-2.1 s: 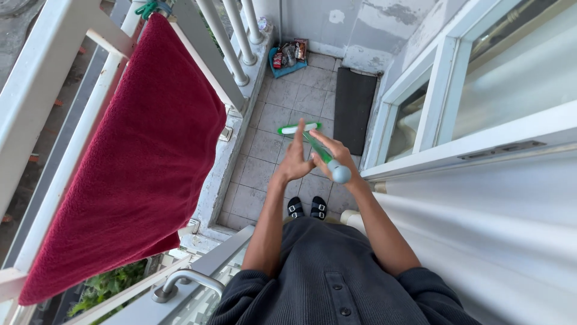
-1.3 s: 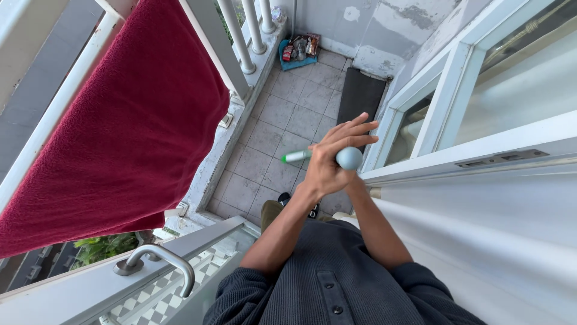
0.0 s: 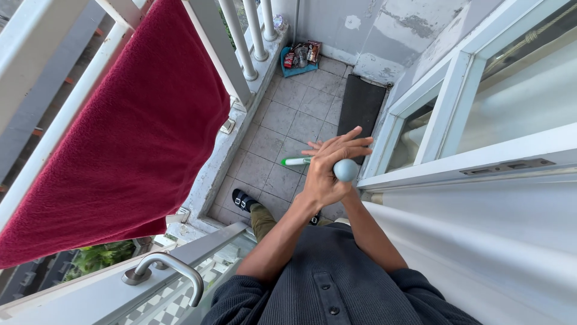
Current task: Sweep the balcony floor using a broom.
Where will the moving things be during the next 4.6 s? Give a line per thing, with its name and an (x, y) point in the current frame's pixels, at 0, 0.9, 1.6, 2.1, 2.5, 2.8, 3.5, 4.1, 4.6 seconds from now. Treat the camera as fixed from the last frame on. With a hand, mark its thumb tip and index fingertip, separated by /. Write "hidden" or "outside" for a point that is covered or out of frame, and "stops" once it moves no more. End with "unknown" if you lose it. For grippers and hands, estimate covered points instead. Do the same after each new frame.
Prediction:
green and white broom: (323, 165) (318, 146) (321, 156) (319, 148) (321, 149) (324, 158) (319, 155) (316, 144) (322, 145)
left hand: (346, 166)/(366, 151) (343, 166)/(359, 150) (348, 147)/(358, 127) (347, 161)/(359, 145) (349, 160)/(364, 144) (358, 152)/(371, 136) (345, 156)/(357, 137) (341, 158)/(354, 146) (349, 157)/(360, 144)
right hand: (327, 158)/(317, 140) (313, 148)/(305, 137) (321, 146)/(308, 133) (318, 147)/(309, 135) (322, 149)/(313, 133) (325, 156)/(314, 136) (309, 148)/(306, 138) (333, 136)/(313, 130) (326, 139)/(314, 126)

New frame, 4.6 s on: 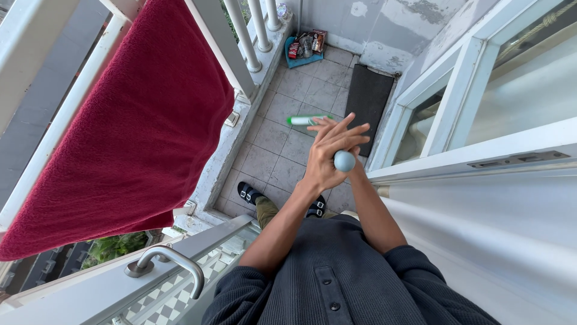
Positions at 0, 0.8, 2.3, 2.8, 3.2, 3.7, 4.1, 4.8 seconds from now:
green and white broom: (325, 140) (329, 140) (338, 137) (330, 136) (325, 137) (321, 138) (318, 136) (334, 137)
left hand: (353, 152)/(365, 140) (352, 120)/(365, 93) (360, 119)/(387, 95) (354, 121)/(378, 100) (348, 125)/(369, 104) (340, 136)/(361, 116) (333, 143)/(354, 130) (358, 136)/(381, 125)
right hand: (331, 134)/(318, 120) (307, 139)/(305, 118) (311, 141)/(307, 130) (319, 118)/(307, 119) (310, 125)/(301, 124) (308, 128)/(300, 127) (309, 134)/(300, 128) (315, 140)/(320, 107)

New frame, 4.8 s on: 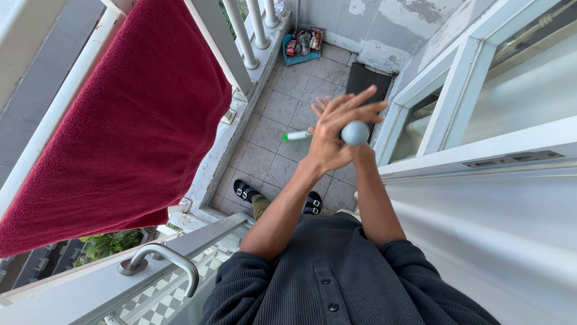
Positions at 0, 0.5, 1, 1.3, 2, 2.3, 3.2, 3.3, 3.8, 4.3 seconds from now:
green and white broom: (329, 134) (332, 133) (328, 131) (326, 128) (336, 128) (336, 131) (332, 123) (337, 123) (344, 134) (344, 132)
left hand: (353, 132)/(376, 121) (354, 109)/(374, 93) (348, 142)/(372, 129) (356, 159)/(359, 147) (366, 106)/(383, 74) (361, 111)/(381, 79) (360, 137)/(378, 118) (365, 125)/(384, 108) (381, 99)/(400, 76) (369, 112)/(393, 92)
right hand: (310, 136)/(316, 103) (318, 130)/(325, 105) (319, 126)/(325, 103) (317, 135)/(326, 113) (317, 132)/(331, 103) (315, 126)/(331, 101) (337, 117)/(333, 97) (341, 116)/(338, 95) (327, 134)/(332, 112) (320, 131)/(330, 105)

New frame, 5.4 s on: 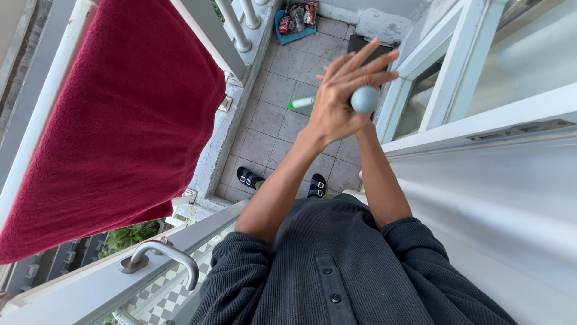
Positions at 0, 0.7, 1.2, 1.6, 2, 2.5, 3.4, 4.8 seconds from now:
green and white broom: (335, 100) (369, 113) (381, 124) (371, 113) (353, 104) (335, 103) (326, 107) (307, 106)
left hand: (362, 94)/(393, 80) (414, 103)/(435, 92) (415, 91)/(433, 79) (405, 92)/(426, 87) (390, 96)/(414, 98) (365, 118)/(397, 113) (359, 67)/(360, 17) (334, 116)/(346, 93)
right hand: (349, 85)/(333, 67) (402, 74)/(381, 69) (354, 117)/(352, 90) (345, 111)/(340, 94) (330, 107)/(327, 87) (331, 104)/(321, 86) (300, 115)/(303, 72) (333, 105)/(308, 86)

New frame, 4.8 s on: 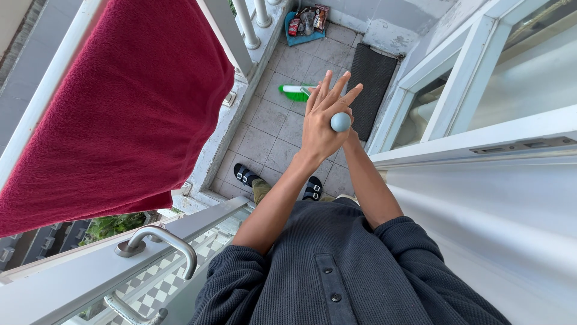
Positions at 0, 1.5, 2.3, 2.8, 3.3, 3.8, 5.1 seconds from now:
green and white broom: (319, 105) (322, 120) (324, 101) (331, 111) (332, 126) (333, 115) (340, 106)
left hand: (345, 116)/(361, 95) (345, 95)/(378, 65) (347, 109)/(376, 91) (355, 107)/(387, 81) (355, 100)/(391, 60) (352, 116)/(391, 95) (370, 115)/(398, 104)
right hand: (345, 106)/(321, 85) (301, 112)/(302, 89) (328, 95)/(320, 74) (319, 109)/(310, 93) (318, 111)/(306, 92) (322, 105)/(313, 94) (322, 101)/(307, 92)

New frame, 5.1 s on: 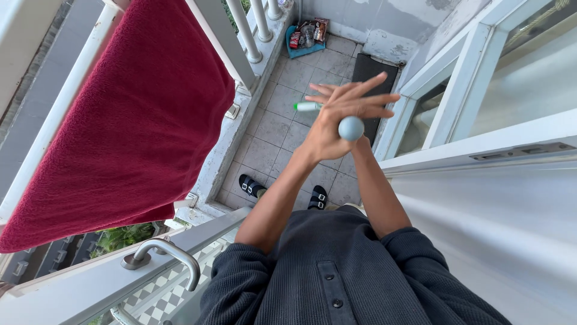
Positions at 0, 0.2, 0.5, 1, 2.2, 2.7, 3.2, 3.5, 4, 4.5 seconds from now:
green and white broom: (333, 117) (333, 119) (333, 116) (335, 90) (230, 80) (256, 63) (249, 84) (244, 102) (236, 133) (260, 138)
left hand: (362, 126)/(388, 114) (354, 113)/(393, 94) (353, 109)/(385, 91) (368, 115)/(390, 102) (273, 59)/(250, 2) (270, 82)/(263, 68) (256, 97)/(251, 84) (250, 111)/(250, 100) (247, 138)/(246, 123) (249, 114)/(239, 103)
right hand: (316, 114)/(302, 104) (318, 109)/(304, 99) (322, 108)/(316, 89) (316, 114)/(318, 84) (222, 38)/(207, 20) (232, 12)/(211, 19) (228, 13)/(215, 23) (221, 39)/(202, 34) (226, 106)/(197, 101) (235, 123)/(201, 134)

